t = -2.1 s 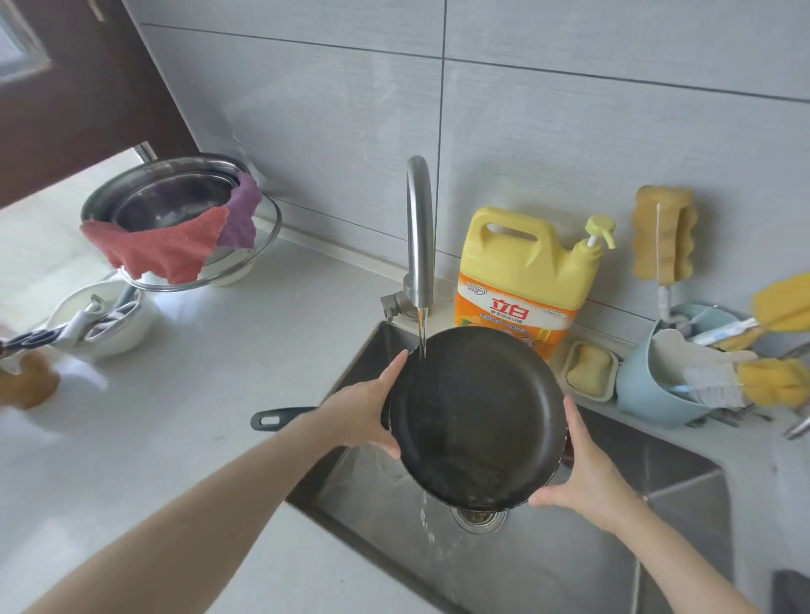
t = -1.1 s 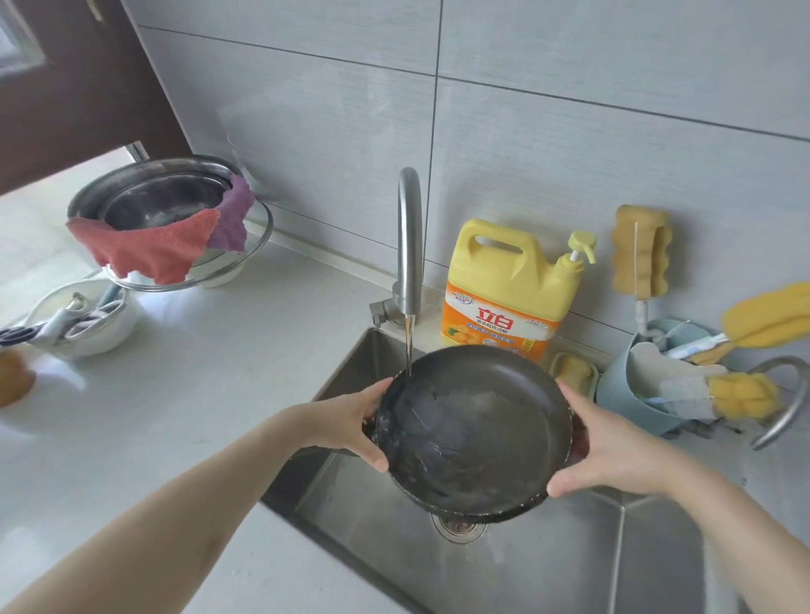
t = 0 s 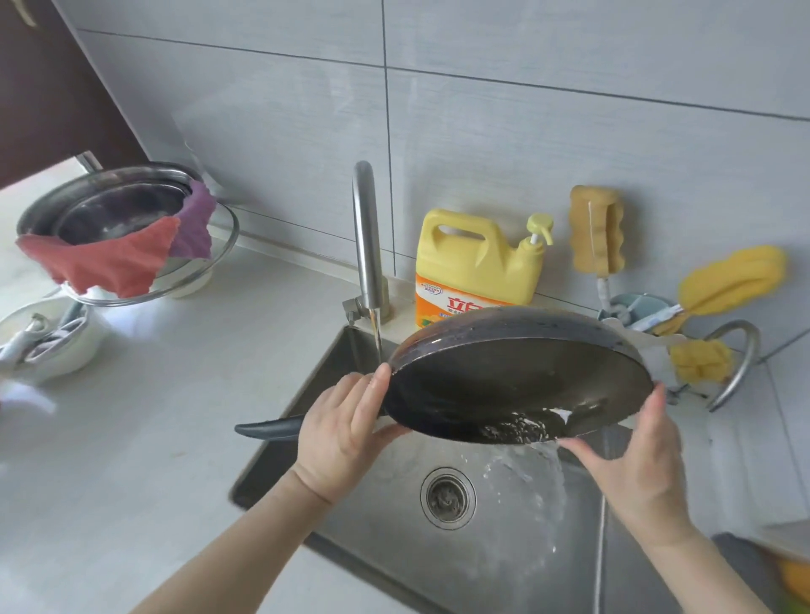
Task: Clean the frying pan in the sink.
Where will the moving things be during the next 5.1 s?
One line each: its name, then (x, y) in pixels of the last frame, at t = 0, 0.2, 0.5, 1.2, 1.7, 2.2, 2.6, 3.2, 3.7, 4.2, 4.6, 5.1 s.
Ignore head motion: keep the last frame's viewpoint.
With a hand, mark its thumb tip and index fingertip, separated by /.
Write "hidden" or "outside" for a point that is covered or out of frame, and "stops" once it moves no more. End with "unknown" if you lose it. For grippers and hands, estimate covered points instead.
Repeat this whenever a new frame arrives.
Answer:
black frying pan: (516, 377) (540, 365) (494, 389) (397, 416) (420, 436) (410, 432) (439, 422) (436, 409) (487, 396) (405, 391) (354, 385) (443, 379)
left hand: (417, 415)/(380, 358) (416, 401)/(385, 350) (415, 442)/(381, 343) (321, 452)/(327, 340) (335, 475)/(364, 374) (337, 443)/(369, 338) (361, 473)/(373, 372) (368, 437)/(367, 334) (402, 437)/(374, 362) (333, 430)/(289, 374) (298, 427)/(251, 378) (373, 414)/(335, 354)
right hand: (559, 449)/(634, 378) (580, 434)/(672, 375) (541, 472)/(615, 370) (446, 502)/(493, 390) (488, 508)/(505, 386) (444, 533)/(485, 423) (514, 478)/(498, 354) (478, 487)/(527, 393) (538, 458)/(592, 383) (465, 446)/(495, 362) (422, 429)/(449, 347) (492, 442)/(531, 356)

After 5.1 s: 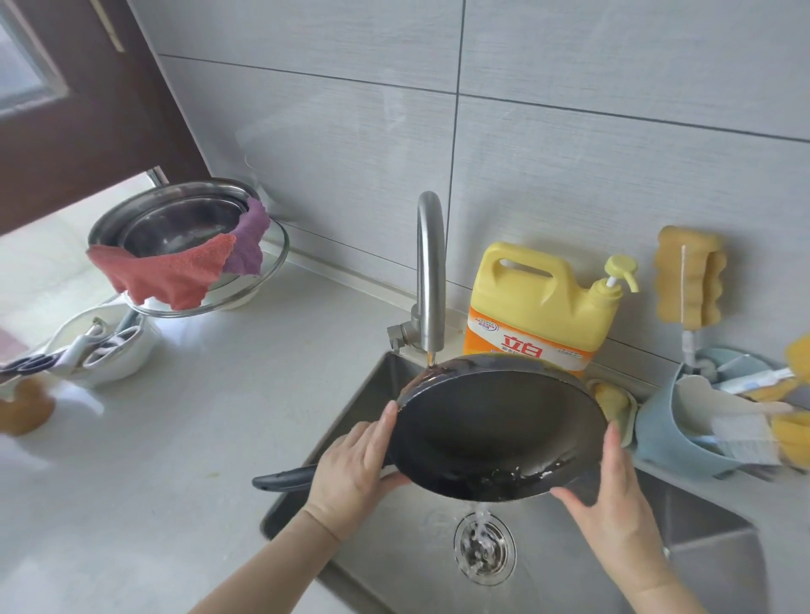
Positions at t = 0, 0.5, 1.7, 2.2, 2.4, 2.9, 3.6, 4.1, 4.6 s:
black frying pan: (497, 428) (439, 429) (563, 451) (407, 439) (383, 438) (494, 438) (390, 433) (495, 437) (575, 447)
left hand: (419, 461)/(383, 392) (371, 475)/(329, 405) (455, 493)/(428, 396) (343, 476)/(297, 415) (328, 487)/(280, 428) (408, 464)/(367, 387) (335, 487)/(287, 421) (418, 465)/(379, 386) (468, 492)/(438, 388)
right hand: (547, 502)/(602, 413) (499, 493)/(546, 403) (611, 533)/(693, 441) (475, 495)/(513, 404) (456, 486)/(487, 399) (549, 522)/(598, 416) (462, 479)/(496, 397) (552, 519)/(603, 414) (607, 506)/(715, 425)

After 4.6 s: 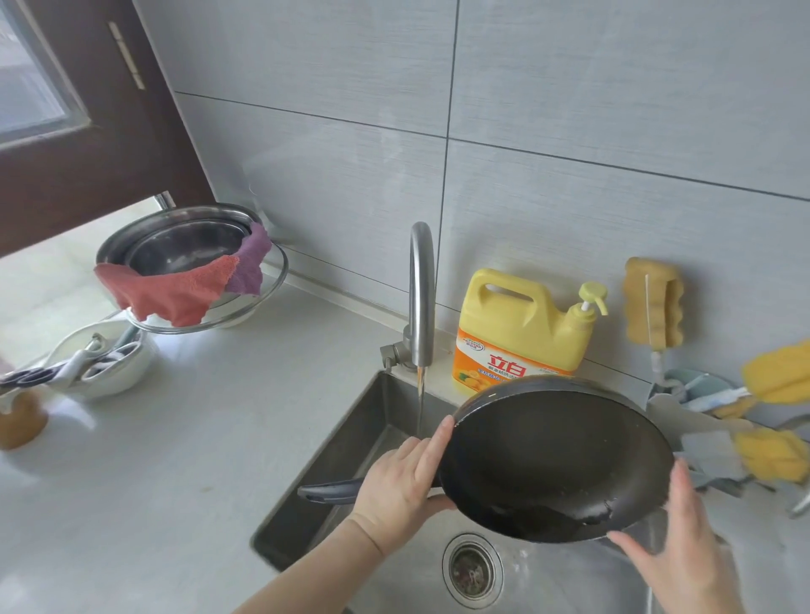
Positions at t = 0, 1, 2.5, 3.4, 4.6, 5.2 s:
black frying pan: (554, 460) (422, 450) (507, 459) (407, 475) (469, 445) (498, 519)
left hand: (455, 504)/(427, 402) (359, 492)/(321, 425) (434, 497)/(419, 403) (326, 477)/(368, 395) (394, 477)/(404, 368) (397, 534)/(444, 450)
right hand: (586, 517)/(681, 438) (486, 512)/(522, 422) (561, 545)/(614, 441) (461, 583)/(476, 466) (518, 531)/(555, 420) outside/(577, 481)

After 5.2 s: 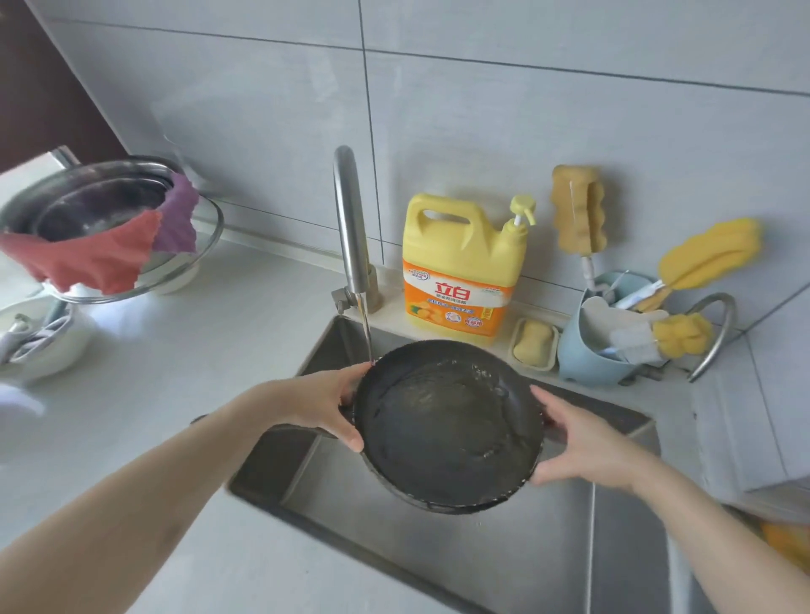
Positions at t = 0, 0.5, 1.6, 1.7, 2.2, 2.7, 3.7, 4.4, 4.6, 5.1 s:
black frying pan: (448, 425) (389, 382) (566, 318) (566, 320) (496, 446) (472, 488) (470, 501) stops
left hand: (355, 451)/(396, 374) (308, 409)/(338, 308) (415, 355)/(366, 295) (417, 359)/(381, 295) (422, 475)/(428, 379) (407, 508)/(423, 428) (327, 367)/(326, 362) (356, 334)/(337, 320) (411, 494)/(395, 438) (407, 525)/(412, 449)
right hand: (529, 488)/(518, 383) (440, 462)/(467, 351) (668, 365)/(746, 336) (662, 368)/(743, 337) (546, 519)/(586, 422) (517, 547)/(543, 464) (510, 538)/(542, 472) (513, 550)/(539, 477) (511, 555)/(542, 475) (512, 554)/(535, 471)

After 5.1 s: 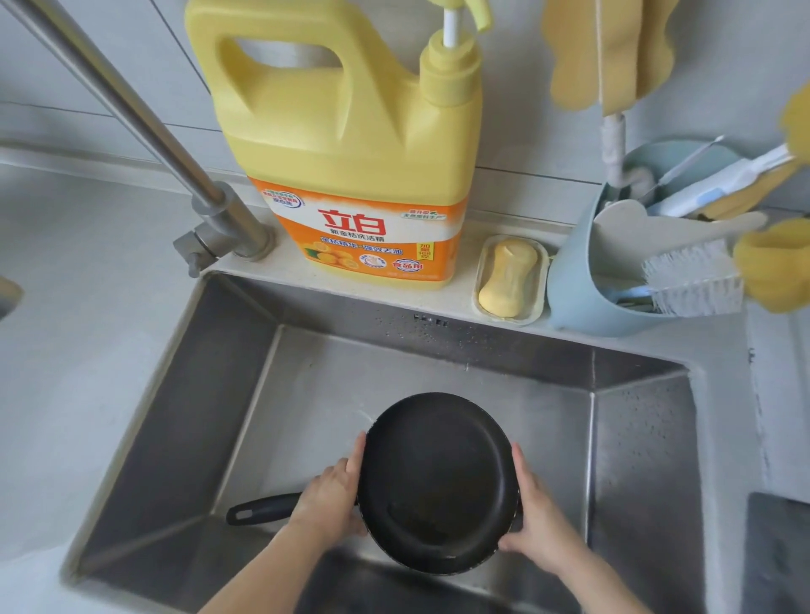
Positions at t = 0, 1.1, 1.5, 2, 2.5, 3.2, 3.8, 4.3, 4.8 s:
black frying pan: (437, 482) (442, 552) hidden hidden hidden hidden hidden hidden hidden
left hand: (364, 519)/(361, 426) outside/(29, 439) unknown
right hand: (493, 539)/(519, 439) outside unknown

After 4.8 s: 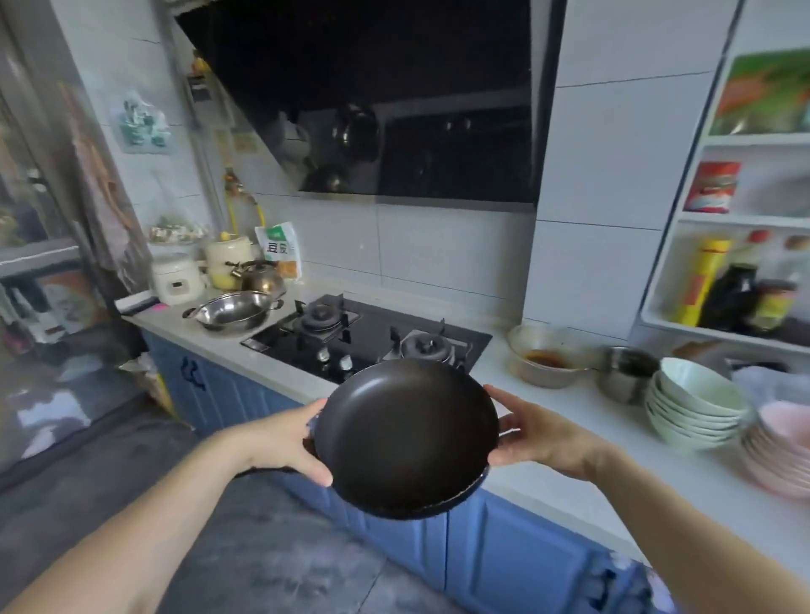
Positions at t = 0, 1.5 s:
black frying pan: (405, 438) (495, 408)
left hand: (337, 485)/(341, 402) (469, 435)/(447, 397)
right hand: (490, 466)/(474, 389) (544, 429)/(532, 389)

